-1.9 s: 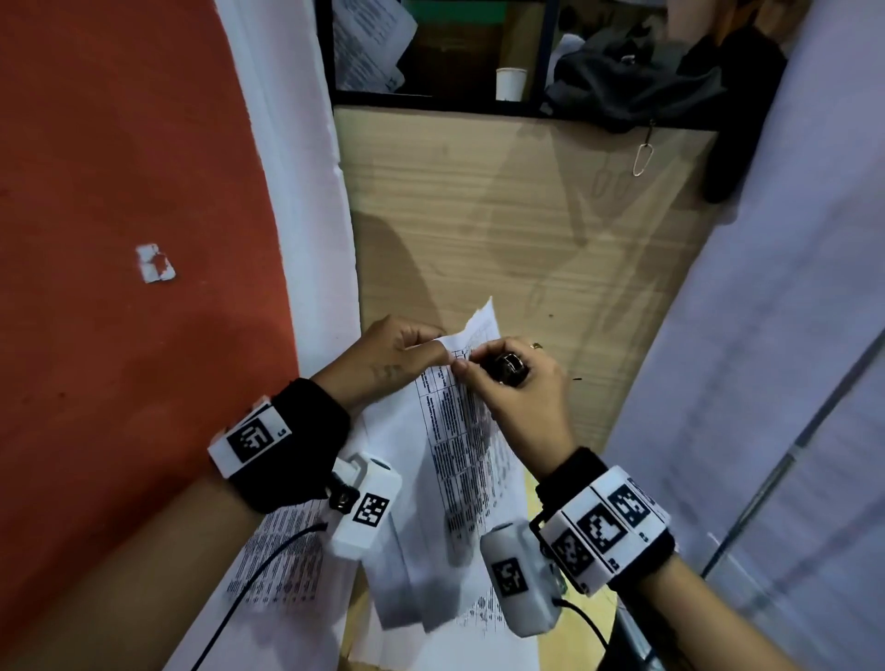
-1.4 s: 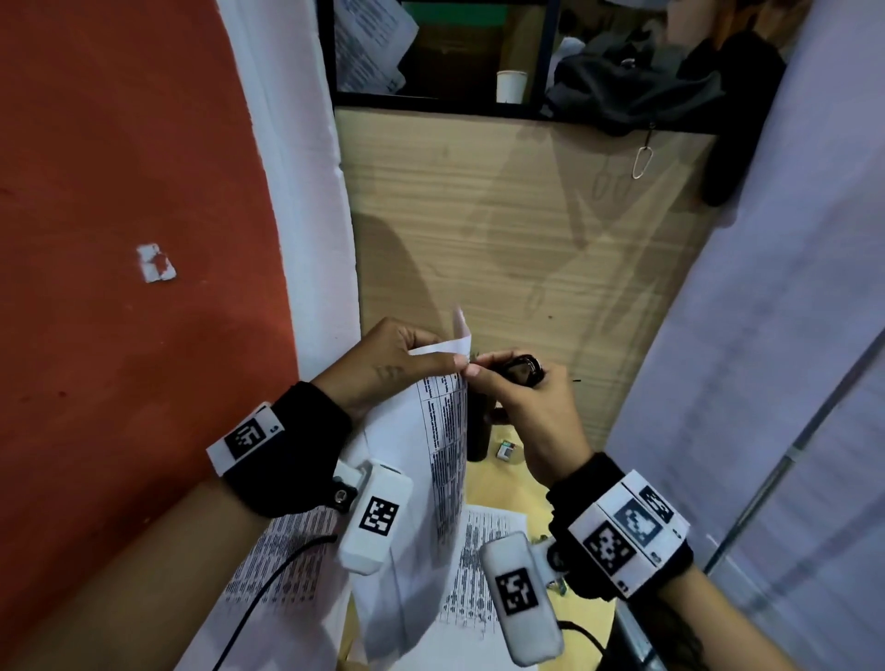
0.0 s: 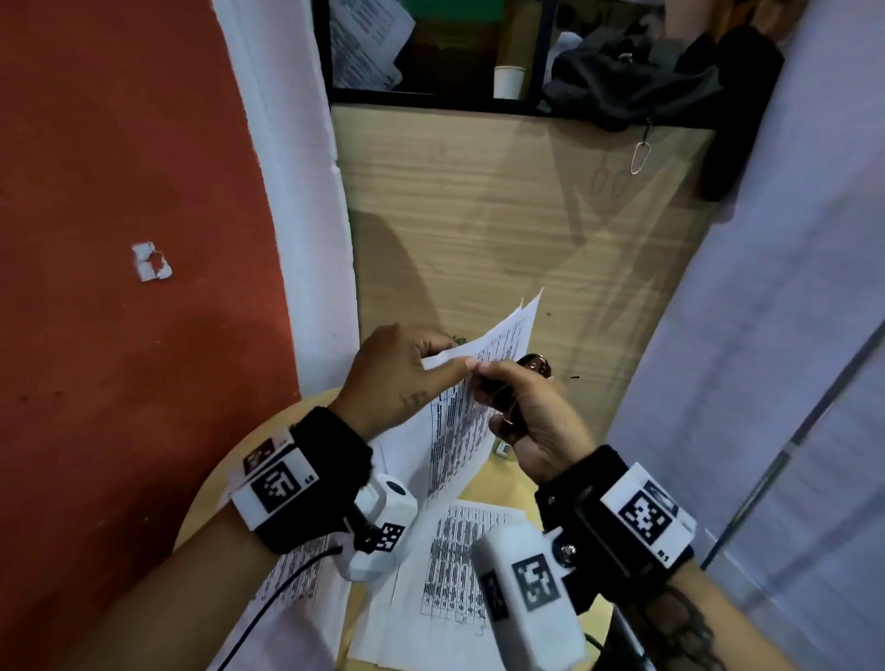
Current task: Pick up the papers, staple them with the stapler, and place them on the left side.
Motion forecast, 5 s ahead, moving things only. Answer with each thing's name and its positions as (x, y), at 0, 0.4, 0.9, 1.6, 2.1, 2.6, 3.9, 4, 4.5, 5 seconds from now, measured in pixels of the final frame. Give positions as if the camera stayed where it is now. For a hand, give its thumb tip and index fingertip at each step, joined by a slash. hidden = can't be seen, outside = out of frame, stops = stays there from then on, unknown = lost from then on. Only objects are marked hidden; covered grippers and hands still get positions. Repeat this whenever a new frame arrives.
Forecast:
printed paper sheets: (449, 422) (429, 445) (328, 487) (282, 563) hidden hidden hidden hidden hidden hidden
printed paper sheets: (436, 588) (436, 588) (436, 588) (436, 588) (436, 588) (495, 501) (464, 464) (462, 448) (452, 440) (461, 459)
black staple remover: (526, 374) (544, 423) (536, 488) (507, 618) (507, 614) (502, 616) (532, 389) (534, 371) (557, 326) (545, 325)
left hand: (481, 356)/(440, 378) (431, 353)/(416, 361) (328, 382)/(320, 392) (290, 458)/(296, 460) (429, 537)/(385, 524) (406, 551)/(380, 549) (400, 437)/(394, 415) (407, 403)/(399, 379) (397, 333)/(380, 303) (497, 360)/(478, 340)
right hand: (476, 368)/(483, 369) (502, 434)/(513, 435) (518, 502)/(519, 510) (503, 621)/(517, 607) (509, 617)/(508, 615) (506, 615)/(515, 609) (512, 387)/(511, 393) (509, 372)/(513, 381) (518, 344)/(526, 345) (507, 347)/(518, 353)

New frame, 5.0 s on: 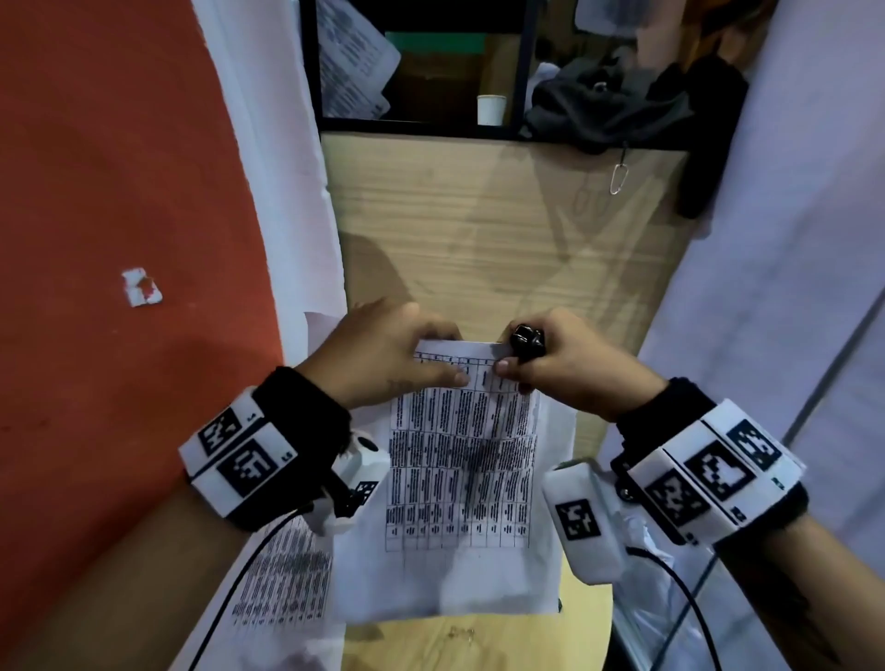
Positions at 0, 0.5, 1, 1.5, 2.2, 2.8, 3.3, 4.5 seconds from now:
printed paper sheets: (449, 477) (453, 492) (463, 480) (481, 502) (489, 508) (482, 510) (474, 496) (436, 452)
black staple remover: (527, 342) (597, 311) (505, 360) (506, 357) (503, 363) (493, 369) (496, 369) (502, 395)
left hand: (481, 377)/(462, 358) (478, 360)/(459, 370) (484, 355)/(466, 361) (500, 347)/(489, 358) (490, 380)/(488, 364) (488, 383)/(494, 368) (465, 363)/(468, 367) (422, 399)/(411, 391)
right hand: (491, 364)/(501, 370) (536, 299)/(559, 306) (476, 386)/(481, 321) (482, 385)/(481, 320) (482, 370)/(477, 339) (481, 370)/(475, 350) (470, 386)/(477, 354) (485, 409)/(485, 388)

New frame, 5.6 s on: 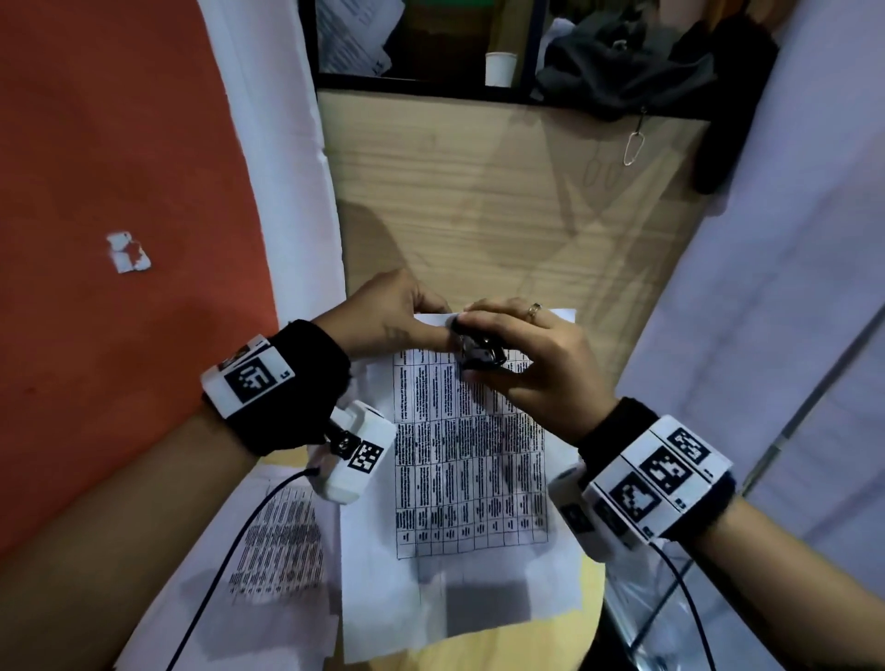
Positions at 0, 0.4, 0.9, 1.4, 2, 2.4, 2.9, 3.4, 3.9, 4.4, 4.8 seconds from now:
printed paper sheets: (463, 477) (481, 487) (492, 488) (486, 488) (481, 481) (464, 468) (463, 467) (468, 460) (416, 434) (399, 429) (421, 406)
black staple remover: (480, 347) (482, 347) (483, 346) (487, 346) (562, 312) (515, 331) (504, 335) (495, 356) (516, 446) (500, 405) (532, 391)
left hand: (473, 341)/(458, 341) (471, 347)/(463, 349) (477, 358)/(467, 349) (475, 359)/(477, 354) (462, 346)/(462, 346) (475, 344)/(464, 351) (467, 331)/(469, 341) (464, 331)/(469, 335) (416, 344)/(399, 347) (397, 354)/(382, 354) (321, 362)/(313, 348)
right hand: (463, 365)/(461, 316) (465, 365)/(460, 319) (466, 366)/(463, 322) (467, 361)/(471, 325) (514, 334)/(530, 304) (457, 336)/(470, 353) (451, 334)/(455, 347) (460, 336)/(461, 342) (491, 461)/(506, 474) (459, 423)/(465, 405) (489, 392)/(501, 389)

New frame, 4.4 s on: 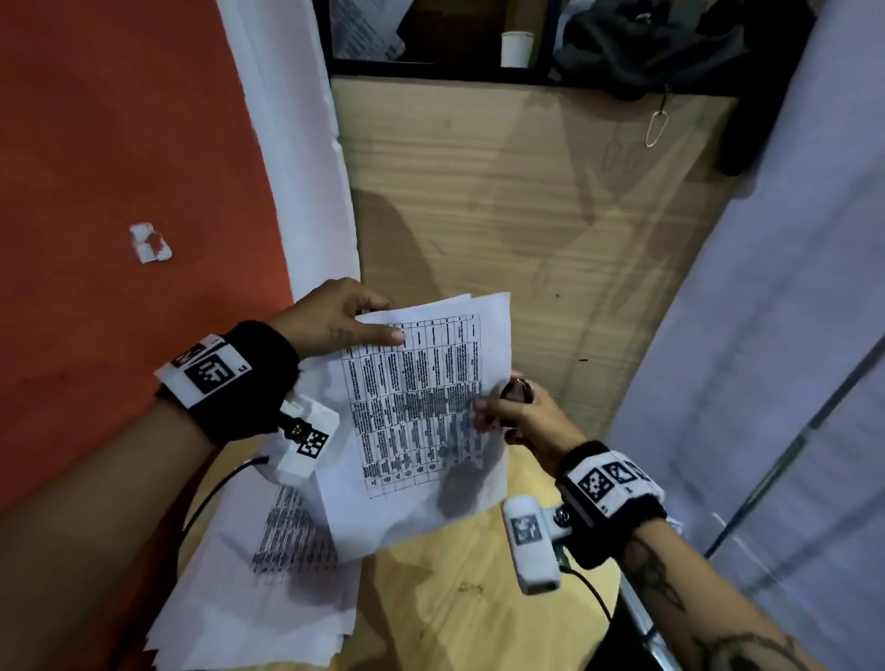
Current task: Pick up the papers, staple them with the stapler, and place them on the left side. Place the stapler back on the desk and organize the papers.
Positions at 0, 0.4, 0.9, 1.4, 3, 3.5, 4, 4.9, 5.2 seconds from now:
printed paper sheets: (415, 415) (437, 393) (320, 469) (289, 542) hidden hidden hidden hidden hidden
black staple remover: (516, 393) (548, 379) (530, 476) (591, 582) (459, 497) (459, 497) (459, 497) (459, 497) (466, 499)
green and metal stapler: (552, 542) (552, 542) (552, 542) (552, 542) (552, 542) (552, 542) (552, 542) (406, 480) (408, 489)
small bin with light rim: hidden hidden hidden hidden (591, 667) outside outside outside outside
left hand: (412, 340)/(398, 341) (338, 349)/(330, 335) (267, 437)/(266, 424) (269, 488)/(229, 457) (396, 592)/(377, 553) unknown
right hand: (475, 410)/(481, 393) (505, 380)/(517, 376) (498, 474)/(501, 470) (562, 576)/(577, 578) (686, 611)/(680, 612) unknown

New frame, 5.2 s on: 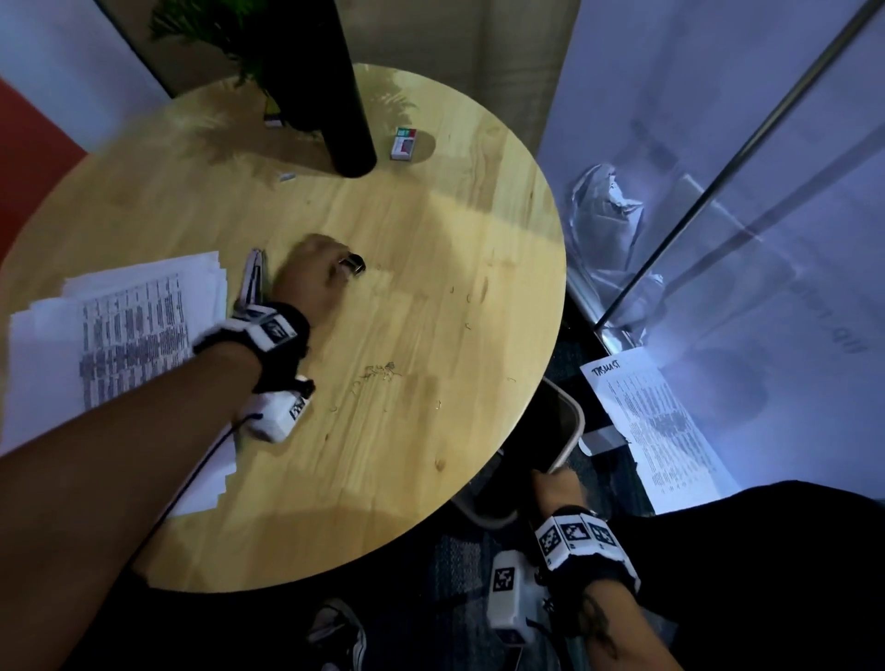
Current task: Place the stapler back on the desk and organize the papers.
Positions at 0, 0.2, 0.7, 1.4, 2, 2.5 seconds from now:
green and metal stapler: (252, 279) (252, 279) (252, 279) (252, 279) (283, 288) (284, 288)
left hand: (337, 269)/(343, 250) (460, 277)/(439, 242) (457, 436)/(478, 370) (419, 401)/(386, 347) (367, 328)/(332, 306) (422, 377)/(404, 335)

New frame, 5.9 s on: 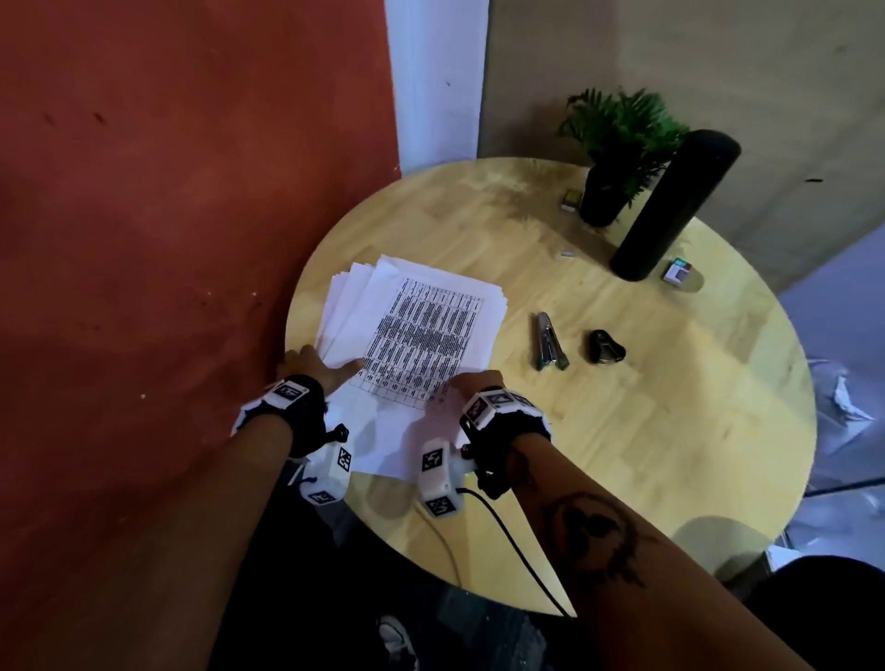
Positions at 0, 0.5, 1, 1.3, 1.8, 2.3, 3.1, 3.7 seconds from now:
stack of printed papers: (408, 362) (416, 370) (427, 379) (425, 390) (506, 379) (675, 188) (610, 369) (635, 419)
left hand: (362, 357)/(308, 357) (376, 351)/(324, 360) (381, 334)/(380, 361) (374, 399)/(367, 377) (450, 374)/(442, 347) (524, 278)/(519, 235) (541, 384)/(511, 332) (557, 365)/(501, 318)

